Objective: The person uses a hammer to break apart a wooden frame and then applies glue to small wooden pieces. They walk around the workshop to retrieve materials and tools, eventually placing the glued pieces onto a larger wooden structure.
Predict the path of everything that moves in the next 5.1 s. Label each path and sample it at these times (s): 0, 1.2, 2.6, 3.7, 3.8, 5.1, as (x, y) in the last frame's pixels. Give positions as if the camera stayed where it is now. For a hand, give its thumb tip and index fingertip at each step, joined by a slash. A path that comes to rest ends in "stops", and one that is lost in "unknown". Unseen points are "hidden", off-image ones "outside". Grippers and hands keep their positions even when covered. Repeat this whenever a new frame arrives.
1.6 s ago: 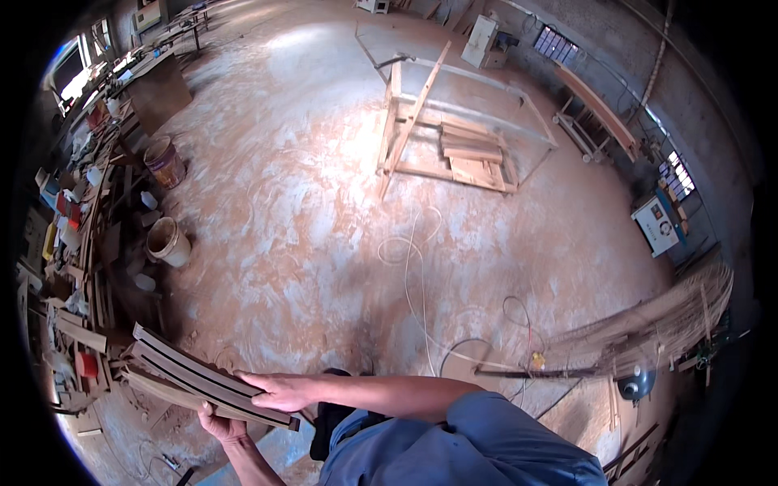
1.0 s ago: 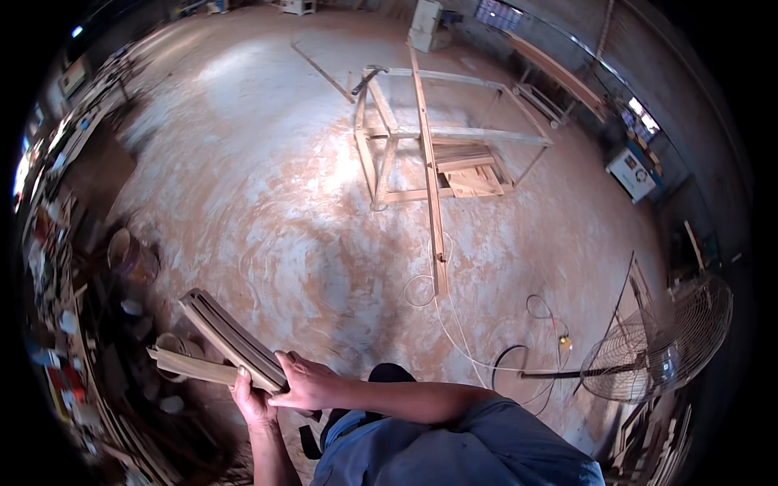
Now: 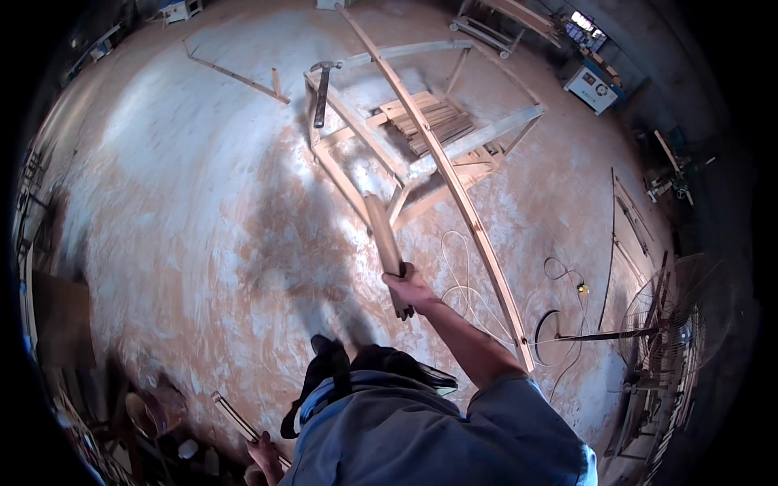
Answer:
grooved wooden piece with tenon ends: (249, 431) (211, 199) (232, 153) (213, 165) (194, 159) (186, 467)
bundle of short wooden pieces: (388, 253) (369, 66) (178, 83) (178, 83) (178, 83) hidden
left hand: (265, 433)/(259, 434) (218, 215)/(211, 212) (220, 162)/(221, 163) (186, 168)/(198, 159) (179, 172)/(192, 165) (172, 457)/(190, 461)
right hand: (386, 273)/(393, 275) (403, 193)/(423, 176) (289, 376)/(285, 374) (176, 369)/(177, 377) (178, 366)/(179, 368) (127, 461)/(132, 460)

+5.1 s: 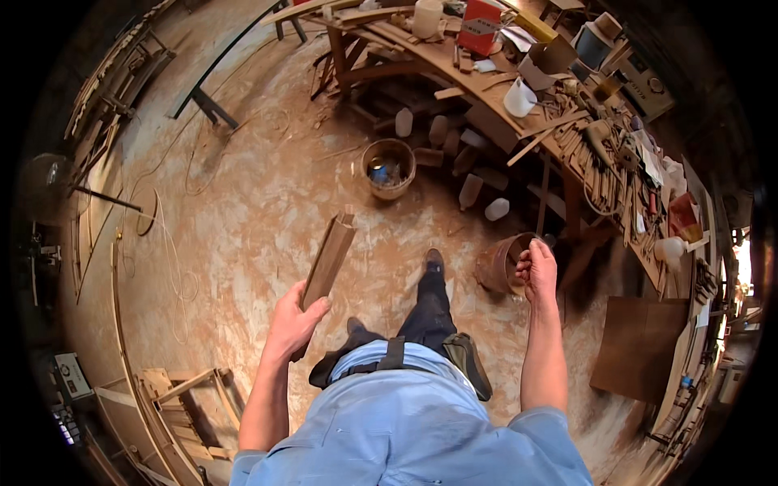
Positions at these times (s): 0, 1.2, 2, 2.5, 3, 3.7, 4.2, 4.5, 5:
grooved wooden piece with tenon ends: (321, 279) (477, 125) (487, 118) (474, 126) (459, 130) (453, 132) (447, 133) (443, 136) (443, 141)
long-handled glue brush: hidden (537, 100) (542, 94) (534, 91) (520, 105) (525, 104) (523, 104) (523, 107) (529, 111)
left hand: (324, 303)/(316, 285) (486, 133)/(469, 137) (492, 124)/(487, 131) (480, 131)/(474, 135) (470, 139)/(452, 139) (460, 142)/(442, 125) (449, 148)/(439, 123) (444, 151)/(438, 125) (439, 152)/(439, 130)
right hand: (533, 241)/(528, 240) (543, 99)/(538, 101) (577, 91)/(563, 98) (563, 84)/(552, 93) (545, 104)/(537, 107) (543, 109)/(536, 108) (538, 108)/(533, 108) (537, 110)/(530, 111) (544, 106)/(537, 110)

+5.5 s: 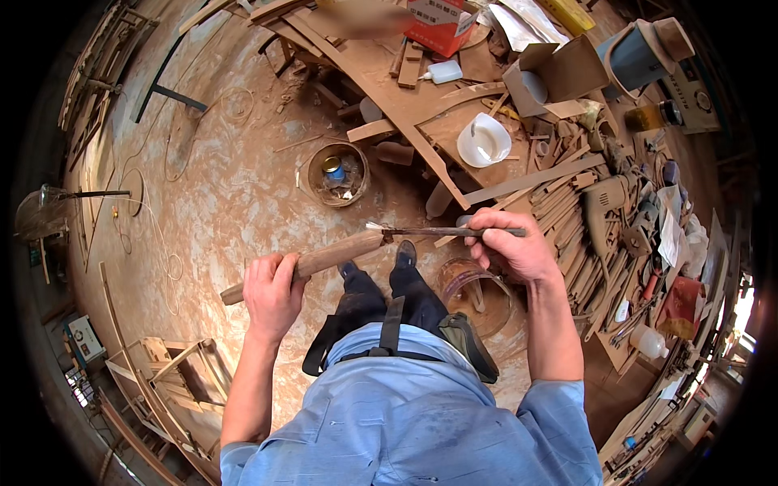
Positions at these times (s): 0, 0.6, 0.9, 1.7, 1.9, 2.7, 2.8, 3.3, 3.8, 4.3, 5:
grooved wooden piece with tenon ends: (306, 265) (315, 262) (318, 253) (252, 234) (224, 231) (245, 233) (246, 232) (244, 234) (254, 229) (266, 238) (262, 239)
long-handled glue brush: (445, 231) (426, 225) (408, 219) (432, 222) (401, 259) (378, 267) (372, 269) (381, 266) (394, 240) (384, 253) (362, 260)
left hand: (301, 276)/(296, 256) (323, 286)/(301, 267) (329, 281)/(308, 258) (262, 233)/(262, 225) (209, 209)/(210, 208) (224, 215)/(229, 216) (223, 215)/(229, 215) (220, 216)/(227, 218) (225, 226)/(238, 220) (238, 233)/(250, 226) (239, 235)/(248, 224)
right hand: (484, 231)/(471, 227) (457, 244)/(449, 231) (425, 250)/(427, 231) (457, 246)/(454, 233) (434, 288)/(424, 269) (406, 296)/(398, 283) (400, 295)/(393, 283) (410, 285)/(403, 272) (426, 254)/(415, 243) (389, 280)/(397, 260) (355, 293)/(365, 271)

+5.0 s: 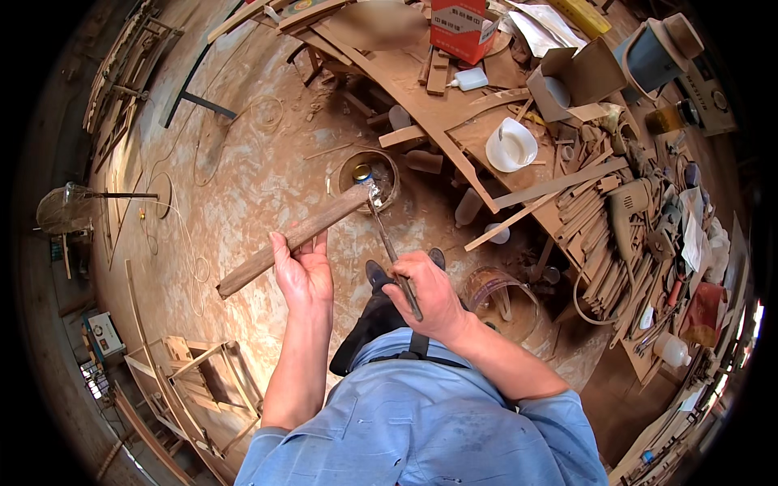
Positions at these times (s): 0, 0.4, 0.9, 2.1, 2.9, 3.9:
grooved wooden piece with tenon ends: (295, 238) (288, 234) (295, 231) (301, 221) (306, 209) (298, 215)
long-handled glue brush: (395, 258) (415, 240) (436, 233) (529, 161) (500, 199) (463, 229)
left hand: (273, 233)/(281, 223) (268, 230)/(276, 222) (276, 233)/(278, 219) (274, 227)/(271, 204) (272, 200)/(268, 189) (269, 207)/(267, 201)
right hand: (387, 291)/(398, 268) (423, 259)/(425, 248) (453, 242)/(447, 233) (531, 167)/(533, 162) (552, 186)/(539, 192) (496, 221)/(484, 225)

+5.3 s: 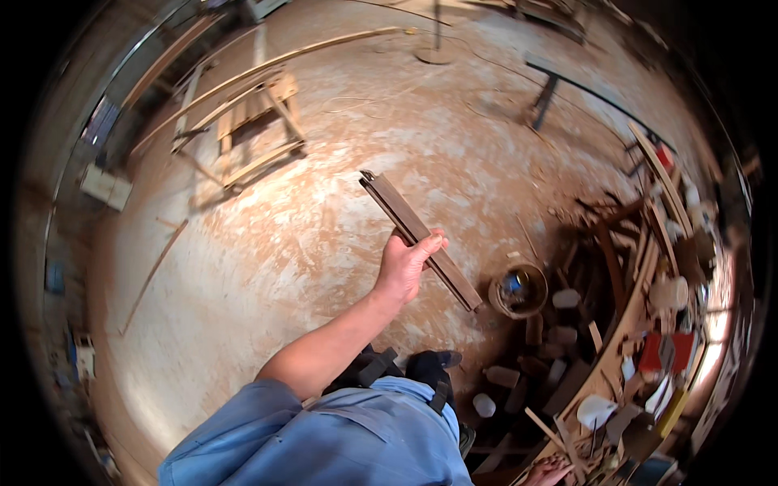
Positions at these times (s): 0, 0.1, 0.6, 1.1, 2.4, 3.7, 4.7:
grooved wooden piece with tenon ends: (421, 241) (370, 235) (189, 282) (148, 305) (107, 269) (119, 273) (138, 278)
claw hammer with dark handle: hidden hidden (190, 129) (190, 129) (199, 133) (123, 243) (124, 265)
left hand: (437, 239)/(433, 231) (386, 232)/(382, 226) (189, 279)/(188, 277) (150, 300)/(147, 302) (106, 266)/(106, 270) (118, 271)/(119, 274) (137, 276)/(138, 279)
right hand: (575, 461)/(567, 454) (563, 444)/(551, 436) (425, 315)/(420, 324) (299, 192)/(304, 195) (221, 138)/(226, 133) (136, 253)/(136, 250) (128, 276)/(131, 274)

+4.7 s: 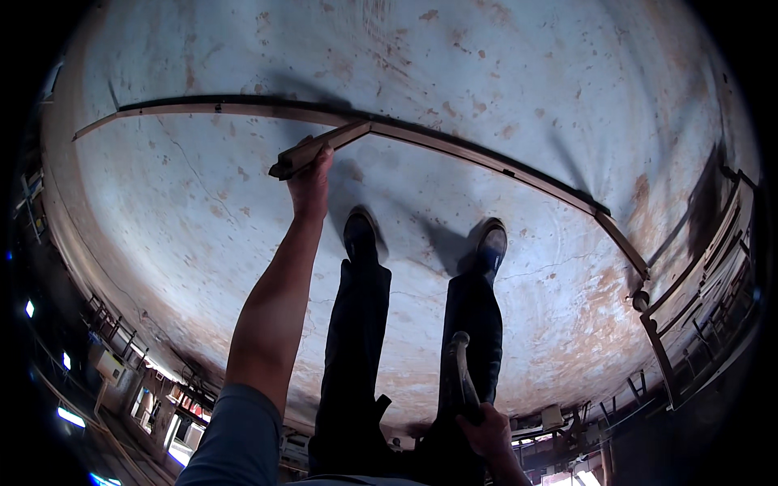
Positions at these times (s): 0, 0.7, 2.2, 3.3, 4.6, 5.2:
grooved wooden piece with tenon ends: (321, 148) (329, 149) (343, 143) stops
claw hammer with dark handle: (466, 383) (471, 377) (340, 204) (513, 309) (588, 457) (572, 485)
left hand: (327, 149)/(313, 137) (342, 148)/(327, 139) (354, 147)/(342, 138) (357, 154)/(340, 136) (329, 357)/(329, 347) (442, 379)/(435, 357)
right hand: (458, 419)/(474, 414) (462, 416)/(478, 411) (370, 241)/(394, 231) (514, 349)/(521, 346) (546, 434)/(545, 432) (549, 447)/(536, 448)

